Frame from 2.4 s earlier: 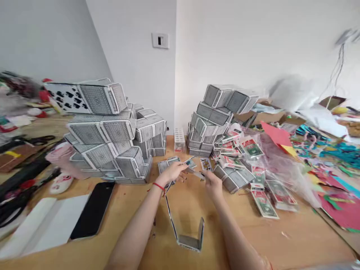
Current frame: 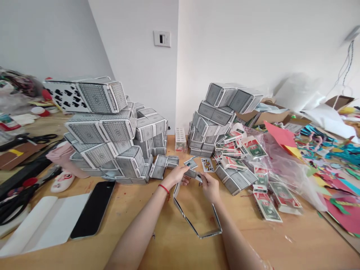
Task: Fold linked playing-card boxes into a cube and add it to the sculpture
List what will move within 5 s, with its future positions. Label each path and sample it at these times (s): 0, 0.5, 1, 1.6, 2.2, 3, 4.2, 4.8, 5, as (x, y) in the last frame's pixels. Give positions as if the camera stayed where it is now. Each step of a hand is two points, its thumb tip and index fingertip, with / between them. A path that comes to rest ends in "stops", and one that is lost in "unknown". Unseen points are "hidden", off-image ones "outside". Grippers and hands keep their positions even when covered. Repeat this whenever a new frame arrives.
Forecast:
strip of linked playing cards: (186, 218) (188, 216) (179, 223) (175, 218) (164, 223) (179, 222) (168, 218) (171, 219) (171, 220)

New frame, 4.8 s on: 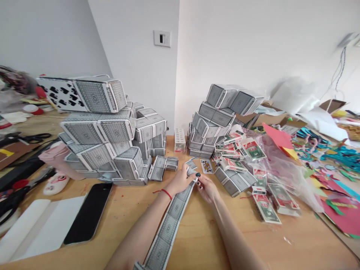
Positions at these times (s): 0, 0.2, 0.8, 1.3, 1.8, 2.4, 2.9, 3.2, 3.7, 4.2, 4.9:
strip of linked playing cards: (170, 223) (170, 223) (171, 223) (173, 220) (174, 230) (176, 231) (161, 230) (156, 228) stops
folded gray-backed playing card: (191, 164) (191, 164) (191, 164) (191, 164) (190, 164) (198, 172) (196, 173) stops
left hand: (196, 174)/(190, 172) (193, 173)/(190, 173) (189, 170)/(190, 174) (193, 170)/(197, 166) (188, 171)/(190, 172) (184, 165)/(184, 166) (184, 164)/(184, 166) (184, 165)/(185, 168) (187, 166)/(188, 169) (187, 168)/(189, 171) (193, 168)/(193, 178)
right hand: (198, 176)/(196, 177) (198, 175)/(196, 177) (196, 175)/(196, 178) (200, 171)/(198, 169) (190, 168)/(194, 163) (197, 173)/(199, 170) (194, 177)/(194, 172) (194, 178)/(193, 172) (194, 177)/(193, 171) (195, 178)/(193, 174) (195, 177)/(193, 175)

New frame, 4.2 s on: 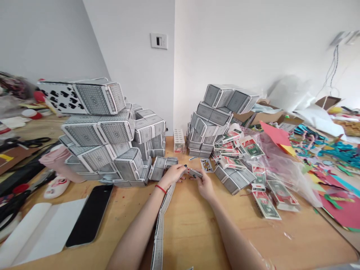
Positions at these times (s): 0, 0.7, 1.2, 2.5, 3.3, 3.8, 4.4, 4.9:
strip of linked playing cards: (160, 227) (159, 229) (160, 230) (185, 219) (186, 210) (185, 208) stops
left hand: (187, 168)/(188, 171) (192, 167)/(193, 178) (188, 168)/(189, 171) (170, 183)/(171, 171) (166, 178)/(174, 179) (173, 180)/(175, 178) (176, 183)/(177, 182) (175, 183)/(177, 182)
right hand: (195, 178)/(193, 173) (195, 176)/(193, 174) (194, 175)/(198, 165) (201, 184)/(199, 173) (200, 177)/(189, 178) (191, 180)/(188, 180) (189, 181)/(187, 180) (199, 165)/(201, 164)

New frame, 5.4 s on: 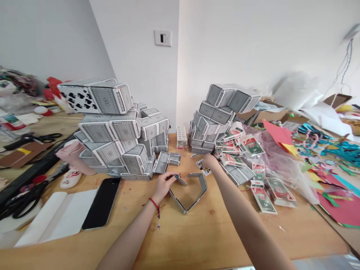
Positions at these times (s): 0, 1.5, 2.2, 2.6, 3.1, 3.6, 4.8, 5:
strip of linked playing cards: (187, 199) (188, 201) (187, 202) (187, 203) (187, 204) (187, 206) (193, 209) (193, 210)
folded playing card with picture face: (203, 167) (195, 174) (188, 175) (187, 174) (186, 176) stops
left hand: (177, 177)/(179, 176) (171, 169)/(172, 167) (169, 169)/(171, 167) (169, 169)/(171, 167) (171, 169)/(171, 167) (172, 169)/(171, 167) (174, 170)/(173, 169) (174, 170)/(174, 169)
right hand: (200, 160)/(202, 158) (195, 175)/(192, 175) (192, 177)/(188, 176) (194, 178)/(188, 177) (196, 183)/(187, 177) (196, 184)/(186, 177) (192, 184)/(183, 177) (191, 184)/(182, 177)

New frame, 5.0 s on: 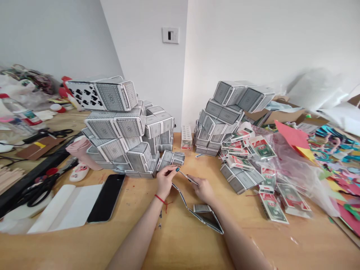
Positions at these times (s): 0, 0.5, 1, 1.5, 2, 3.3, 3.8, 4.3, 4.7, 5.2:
strip of linked playing cards: (196, 211) (196, 213) (198, 213) (201, 217) (202, 220) (198, 218) (191, 204) stops
left hand: (178, 170)/(178, 169) (179, 170)/(178, 169) (179, 170)/(178, 169) (181, 173)/(183, 170) (183, 174)/(185, 171) (177, 174)/(181, 170) (178, 176)/(184, 174) (185, 184)/(185, 184) stops
right hand: (195, 185)/(186, 177) (193, 182)/(187, 176) (198, 174)/(195, 175) (201, 172)/(201, 167) (194, 177)/(192, 166) (219, 203)/(223, 210) (207, 173)/(202, 173) (203, 175)/(199, 175) stops

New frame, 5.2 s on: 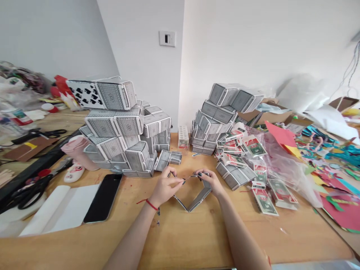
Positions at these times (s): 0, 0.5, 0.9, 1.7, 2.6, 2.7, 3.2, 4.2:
strip of linked playing cards: (190, 200) (190, 200) (190, 202) (189, 204) (187, 205) (187, 204) (186, 202) (185, 182)
left hand: (182, 182)/(185, 182) (183, 183)/(186, 184) (184, 184)/(186, 185) (185, 185)/(186, 185) (181, 187)/(183, 184) (181, 187)/(183, 184) (179, 183)/(182, 184) (178, 187)/(174, 174)
right hand: (199, 174)/(196, 174) (198, 175)/(195, 176) (197, 178)/(195, 177) (193, 179)/(191, 180) (191, 176)/(194, 184) (191, 176)/(194, 184) (190, 176)/(193, 187) (194, 188)/(193, 168)

